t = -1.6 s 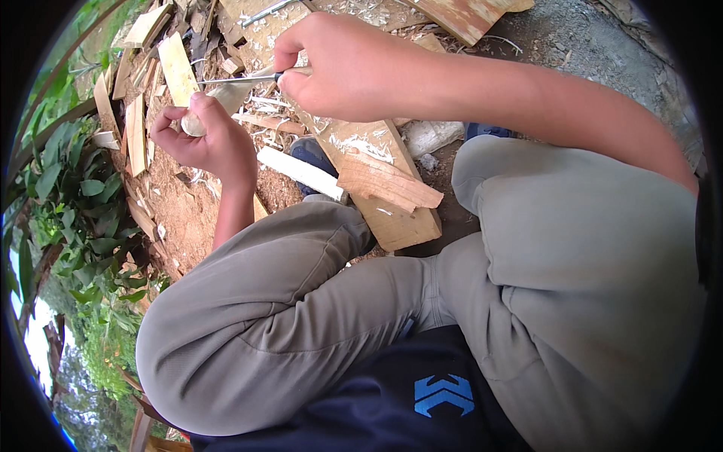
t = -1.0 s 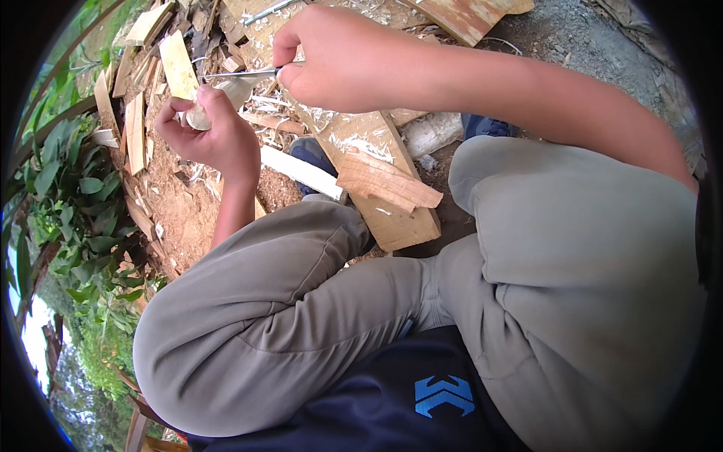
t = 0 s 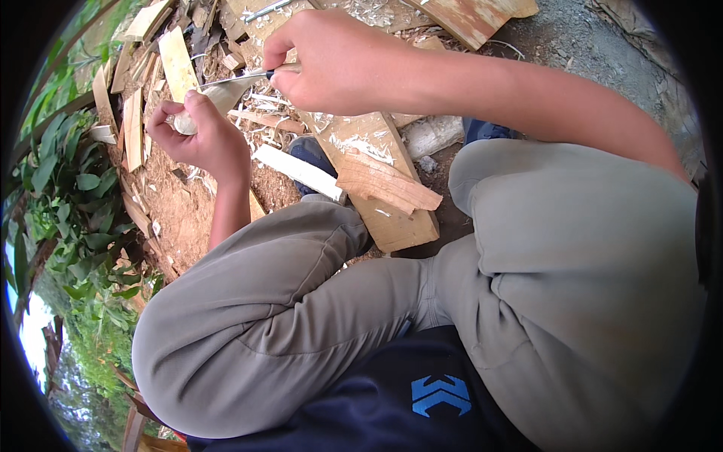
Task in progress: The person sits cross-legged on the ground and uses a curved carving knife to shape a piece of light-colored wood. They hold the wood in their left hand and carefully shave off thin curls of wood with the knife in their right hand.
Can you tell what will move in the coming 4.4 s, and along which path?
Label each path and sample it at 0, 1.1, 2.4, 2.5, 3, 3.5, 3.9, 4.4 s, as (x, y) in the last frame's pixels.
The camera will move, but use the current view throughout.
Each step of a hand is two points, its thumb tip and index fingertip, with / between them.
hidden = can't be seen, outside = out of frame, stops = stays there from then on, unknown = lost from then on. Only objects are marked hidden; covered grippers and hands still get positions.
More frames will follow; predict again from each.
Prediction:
pale carved wooden spoon: (225, 96) (216, 99) (215, 100) (216, 101) (214, 99) (213, 104) stops
curved carving knife: (262, 75) (296, 66) (290, 66) (267, 81) (307, 71) (270, 83) (287, 76) (301, 74)
left hand: (190, 94)/(180, 106) (180, 96)/(176, 111) (184, 92)/(174, 120) (184, 90)/(174, 119) (179, 87)/(168, 120) (180, 89)/(169, 122) (181, 90)/(170, 124) (183, 94)/(174, 125)
right hand: (299, 73)/(294, 67) (314, 76)/(312, 68) (302, 78)/(298, 70) (299, 80)/(294, 72) (321, 76)/(318, 69) (302, 81)/(295, 72) (305, 82)/(299, 73) (324, 81)/(322, 72)

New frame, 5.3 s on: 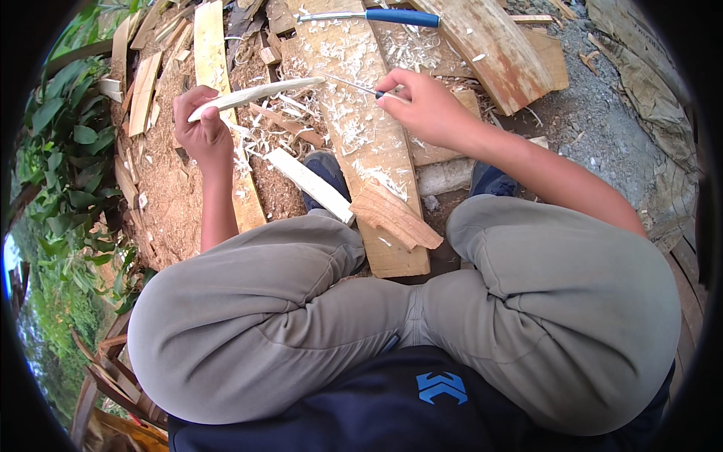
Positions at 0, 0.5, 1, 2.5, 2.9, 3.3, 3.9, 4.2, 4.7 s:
pale carved wooden spoon: (249, 95) (247, 87) (295, 91) (292, 96) (298, 101) (292, 105) (281, 104) (283, 104) (289, 104)
curved carving knife: (369, 90) (422, 37) (387, 79) (327, 110) (326, 112) (323, 116) (313, 121) (309, 120) (299, 127)
left hand: (209, 99)/(210, 92) (216, 84)/(211, 79) (276, 81)/(269, 65) (279, 86)/(280, 76) (279, 92)/(277, 83) (270, 93)/(264, 83) (254, 94)/(233, 88) (254, 101)/(229, 99) (257, 105)/(233, 104)
right hand: (382, 101)/(384, 91) (440, 38)/(480, 59) (407, 92)/(422, 119) (351, 131)/(364, 167) (349, 133)/(356, 173) (347, 146)/(355, 170) (331, 153)/(341, 173) (330, 149)/(338, 167) (323, 162)/(337, 173)

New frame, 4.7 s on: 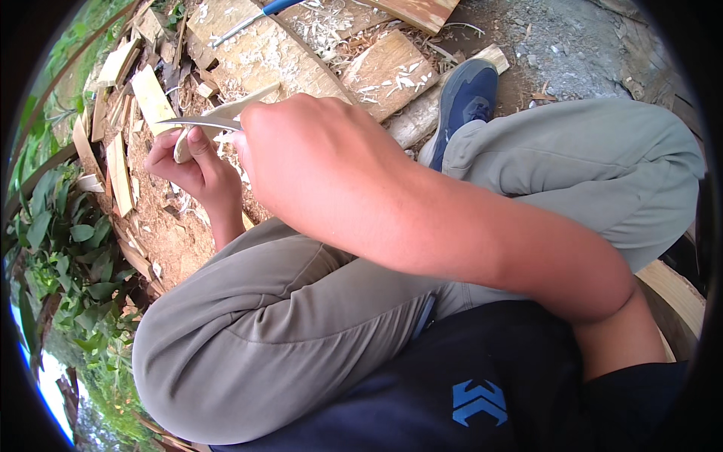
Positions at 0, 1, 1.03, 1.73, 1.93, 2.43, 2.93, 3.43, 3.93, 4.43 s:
curved carving knife: (220, 123) (228, 119) (224, 119) (239, 110) (239, 111) (234, 104) (264, 108) (257, 105) (272, 105) (271, 103)
left hand: (192, 127)/(176, 137) (189, 130)/(174, 138) (189, 129)/(174, 139) (192, 122)/(176, 134) (193, 123)/(177, 135) (191, 119)/(172, 132) (193, 122)/(175, 132) (191, 120)/(176, 131) (188, 120)/(173, 129) (194, 112)/(183, 114)
right hand: (251, 142)/(277, 150) (270, 128)/(294, 143) (270, 127)/(294, 142) (267, 128)/(290, 138) (267, 127)/(292, 139) (280, 117)/(303, 135) (287, 118)/(312, 134) (286, 115)/(314, 130) (293, 117)/(312, 129) (293, 111)/(314, 127)

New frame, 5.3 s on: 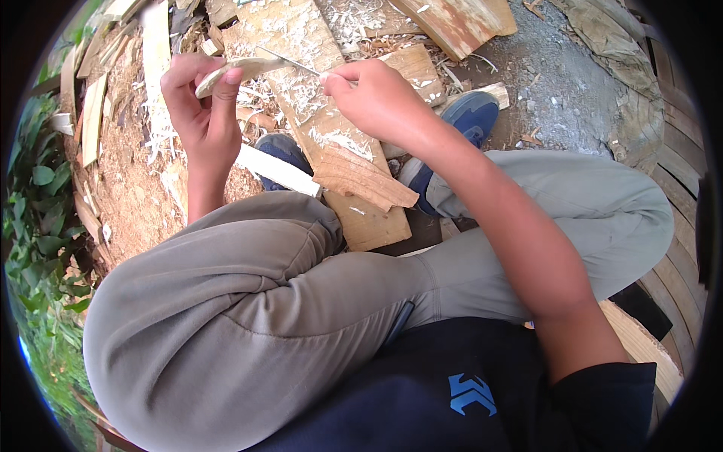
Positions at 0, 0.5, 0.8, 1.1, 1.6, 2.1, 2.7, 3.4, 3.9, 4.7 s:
pale carved wooden spoon: (243, 70) (241, 73) (238, 72) (235, 73) (224, 71) (224, 75) (218, 72) (224, 77) stops
curved carving knife: (310, 71) (311, 82) (282, 77) (284, 79) (292, 79) (317, 86) (304, 82) (306, 85) (312, 87) (315, 88)
left hand: (234, 69)/(209, 63) (228, 70)/(201, 62) (223, 62)/(191, 63) (215, 66)/(185, 67) (205, 62)/(179, 62) (206, 60)/(178, 66) (198, 57)/(170, 61) (204, 81)/(191, 71) (205, 79)/(187, 71) (205, 73)/(177, 72)
right hand: (325, 81)/(342, 102) (324, 91)/(336, 112) (318, 92)/(324, 110) (314, 89)/(326, 114) (307, 95)/(318, 111) (318, 95)/(328, 117) (309, 92)/(322, 107) (313, 97)/(326, 116) (323, 99)/(327, 117) (317, 104)/(325, 124)

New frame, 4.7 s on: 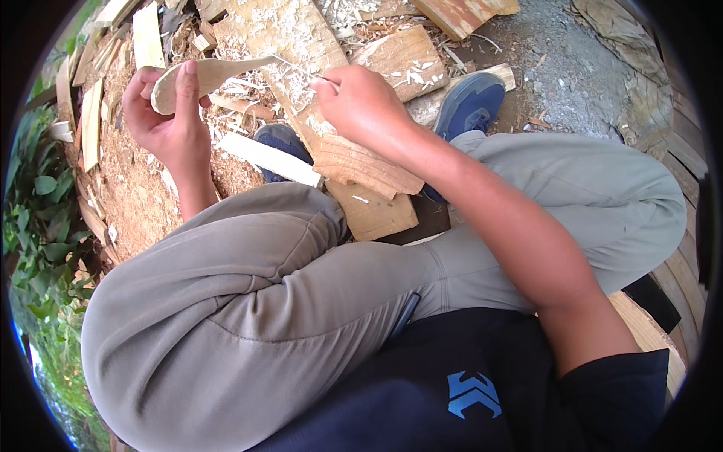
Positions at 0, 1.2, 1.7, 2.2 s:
curved carving knife: (310, 75) (287, 81) (255, 82) (308, 77)
left hand: (191, 68)/(164, 71) (195, 75)/(157, 87) stops
right hand: (312, 91)/(322, 111) (302, 99)/(314, 112) (280, 104)/(289, 117) (321, 92)/(328, 105)

